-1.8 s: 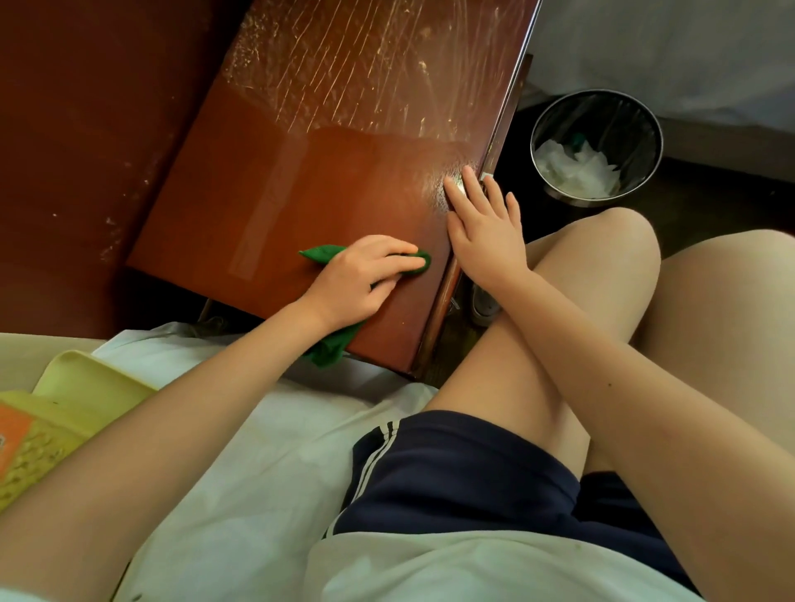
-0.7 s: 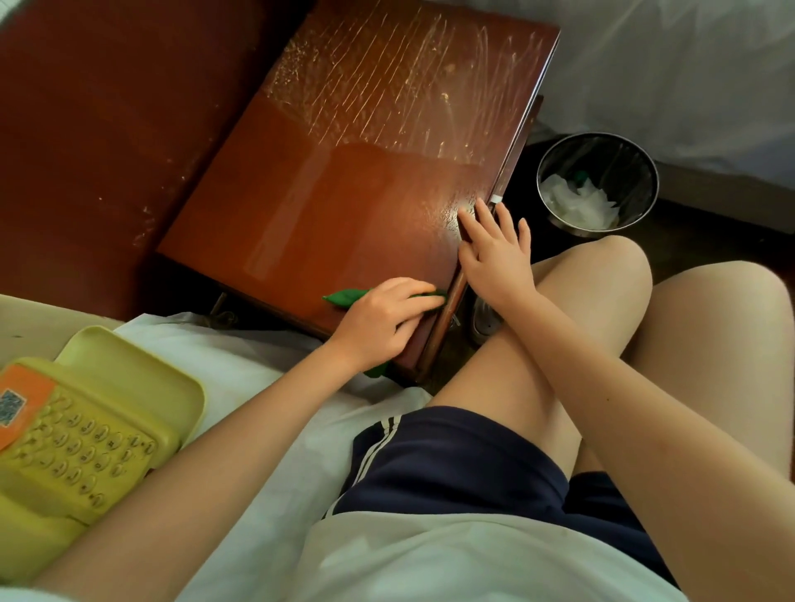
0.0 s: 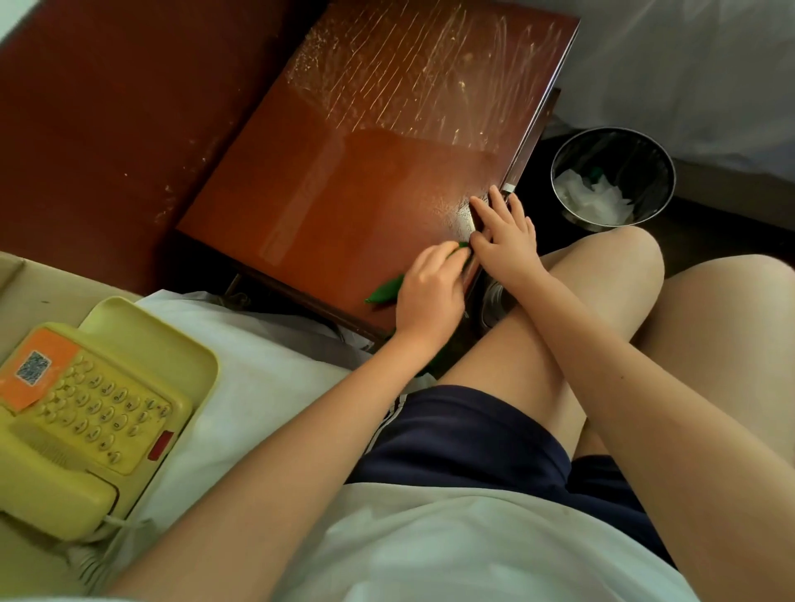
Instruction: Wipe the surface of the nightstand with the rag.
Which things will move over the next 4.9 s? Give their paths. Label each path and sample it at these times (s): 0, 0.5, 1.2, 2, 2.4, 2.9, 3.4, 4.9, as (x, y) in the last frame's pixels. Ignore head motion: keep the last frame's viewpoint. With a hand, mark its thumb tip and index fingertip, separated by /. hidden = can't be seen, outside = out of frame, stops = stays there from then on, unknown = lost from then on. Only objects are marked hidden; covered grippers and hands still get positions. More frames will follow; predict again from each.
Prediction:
green rag: (412, 298) (326, 263) (387, 283) (409, 275) (347, 284) (387, 339) (376, 275) (267, 142)
left hand: (453, 272)/(462, 252) (351, 229)/(361, 214) (429, 263)/(447, 248) (443, 227)/(459, 211) (371, 253)/(382, 235) (434, 321)/(449, 304) (400, 224)/(413, 208) (264, 83)/(268, 68)
right hand: (476, 229)/(471, 193) (463, 238)/(459, 201) (466, 236)/(461, 199) (473, 233)/(468, 193) (448, 247)/(453, 205) (454, 251)/(443, 216) (456, 238)/(450, 211) (388, 191)/(403, 165)

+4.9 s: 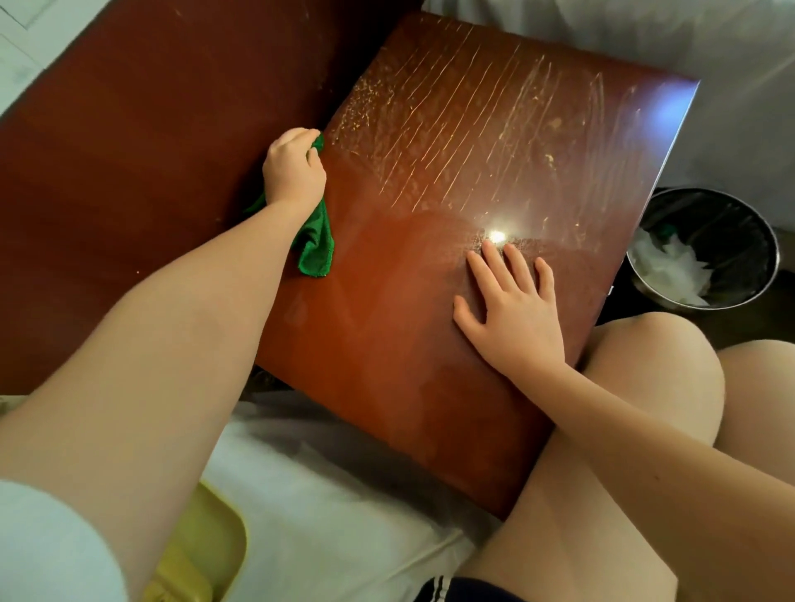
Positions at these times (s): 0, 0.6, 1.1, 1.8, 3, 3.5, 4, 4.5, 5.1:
green rag: (304, 209) (309, 230) (335, 330) (313, 233) (318, 243) (338, 313) (319, 222) (320, 184) (318, 203)
left hand: (305, 144)/(310, 124) (330, 167)/(341, 150) (378, 284)/(397, 264) (326, 169)/(336, 150) (345, 183)/(360, 165) (380, 267)/(403, 250) (335, 160)/(345, 141) (322, 123)/(329, 103) (340, 142)/(353, 125)

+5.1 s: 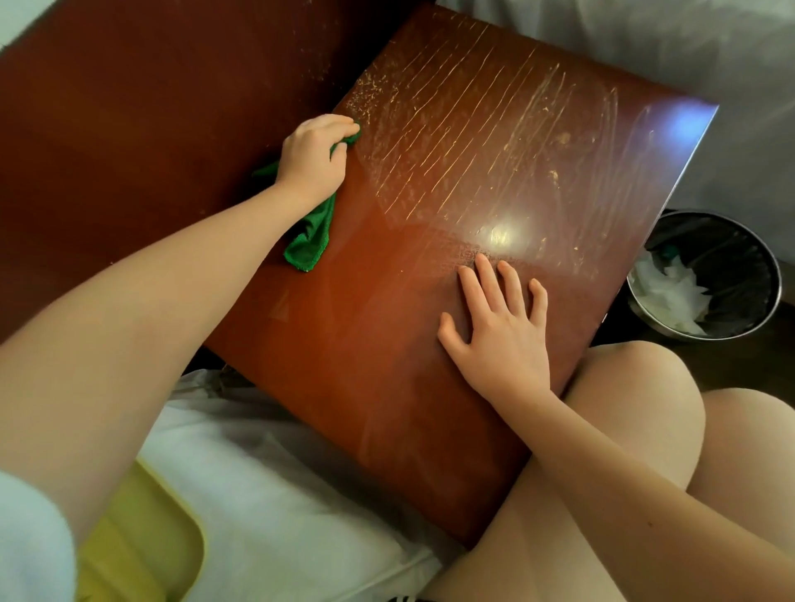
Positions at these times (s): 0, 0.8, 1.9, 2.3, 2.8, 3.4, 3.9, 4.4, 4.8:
green rag: (311, 201) (328, 305) (319, 194) (329, 247) (333, 306) (331, 198) (353, 300) (339, 271) (347, 224)
left hand: (338, 139)/(353, 122) (384, 265)/(409, 251) (344, 133)/(357, 113) (368, 192)/(388, 173) (393, 272)/(419, 262) (351, 138)/(364, 118) (404, 258)/(428, 243) (375, 218)/(395, 201) (362, 159)/(374, 138)

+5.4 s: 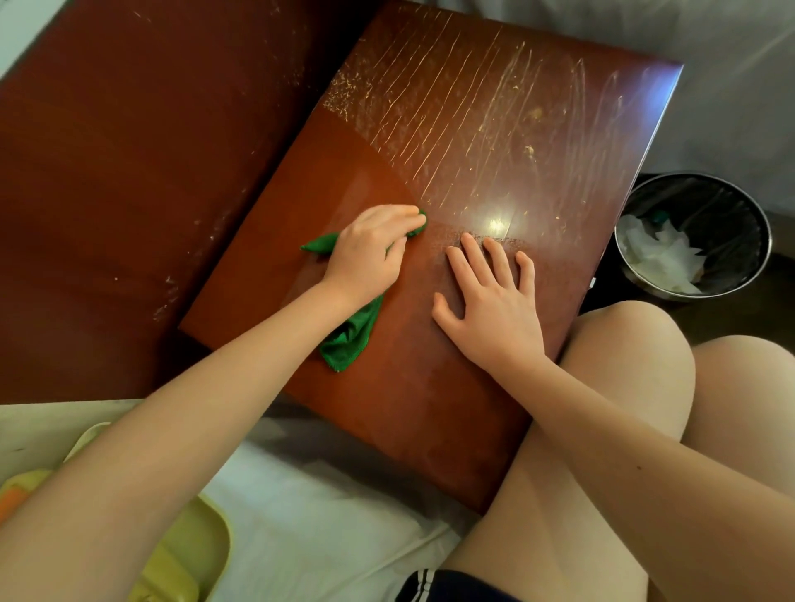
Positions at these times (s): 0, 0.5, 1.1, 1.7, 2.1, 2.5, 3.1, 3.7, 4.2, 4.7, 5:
green rag: (355, 283) (332, 256) (328, 210) (356, 267) (337, 276) (356, 225) (356, 257) (354, 282) (367, 227) (363, 309) (359, 304)
left hand: (397, 234)/(418, 216) (369, 205)/(389, 189) (342, 147)/(353, 127) (398, 221)/(419, 202) (387, 232)/(409, 219) (357, 156)/(366, 135) (396, 206)/(417, 187) (389, 226)/(407, 208) (387, 166)/(403, 150) (404, 259)/(428, 241) (399, 251)/(423, 236)

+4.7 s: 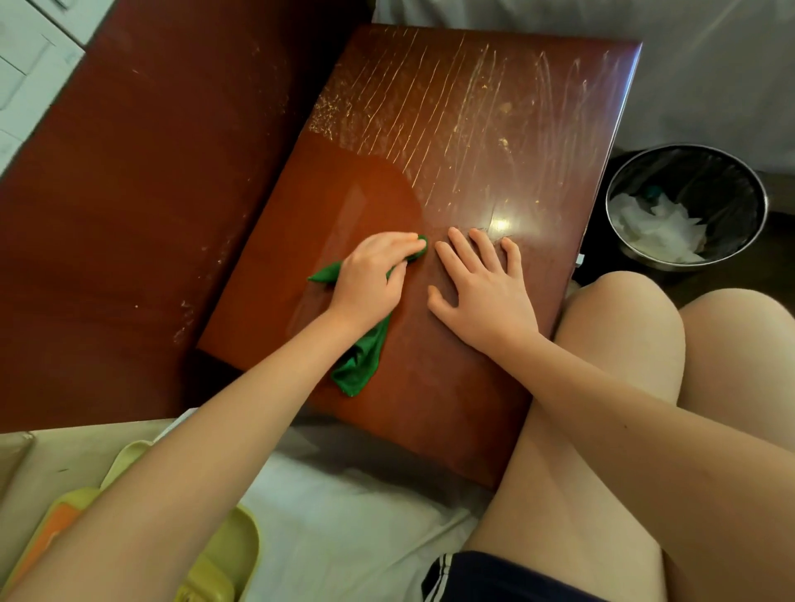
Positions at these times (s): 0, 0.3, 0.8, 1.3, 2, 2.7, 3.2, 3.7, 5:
green rag: (364, 310) (359, 307) (359, 226) (370, 272) (391, 291) (365, 307) (364, 316) (361, 270) (386, 284)
left hand: (396, 259)/(418, 239) (392, 252)/(412, 235) (366, 163)/(379, 146) (397, 217)/(417, 198) (382, 218)/(380, 200) (396, 301)/(355, 269) (398, 306)/(401, 280) (410, 247)/(412, 215) (441, 275)/(452, 253)
right hand: (431, 283)/(442, 241) (431, 282)/(443, 244) (432, 282)/(441, 246) (431, 282)/(442, 244) (431, 282)/(440, 241) (447, 278)/(437, 247) (471, 285)/(448, 266) (495, 281)/(482, 263) (505, 267)/(498, 247)

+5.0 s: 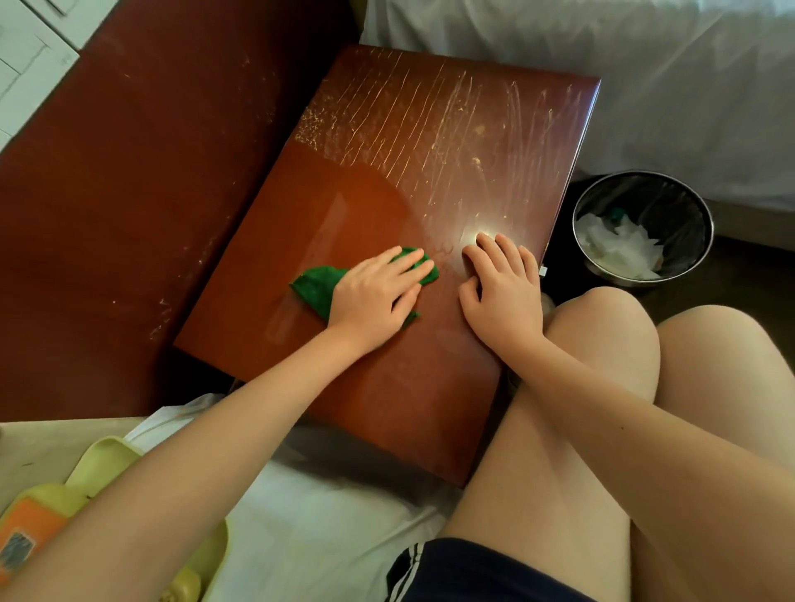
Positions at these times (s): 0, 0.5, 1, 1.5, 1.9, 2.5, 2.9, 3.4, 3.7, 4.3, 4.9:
green rag: (363, 288) (333, 252) (357, 244) (364, 307) (346, 244) (366, 301) (334, 267) (393, 260) (337, 289) (405, 233) (357, 266)
left hand: (415, 281)/(426, 262) (379, 222)/(381, 203) (403, 223)/(408, 204) (414, 304)/(427, 283) (390, 207)/(387, 185) (416, 299)/(430, 277) (382, 236)/(379, 211) (444, 261)/(454, 240) (386, 288)/(400, 265) (457, 218)/(466, 194) (405, 260)/(419, 240)

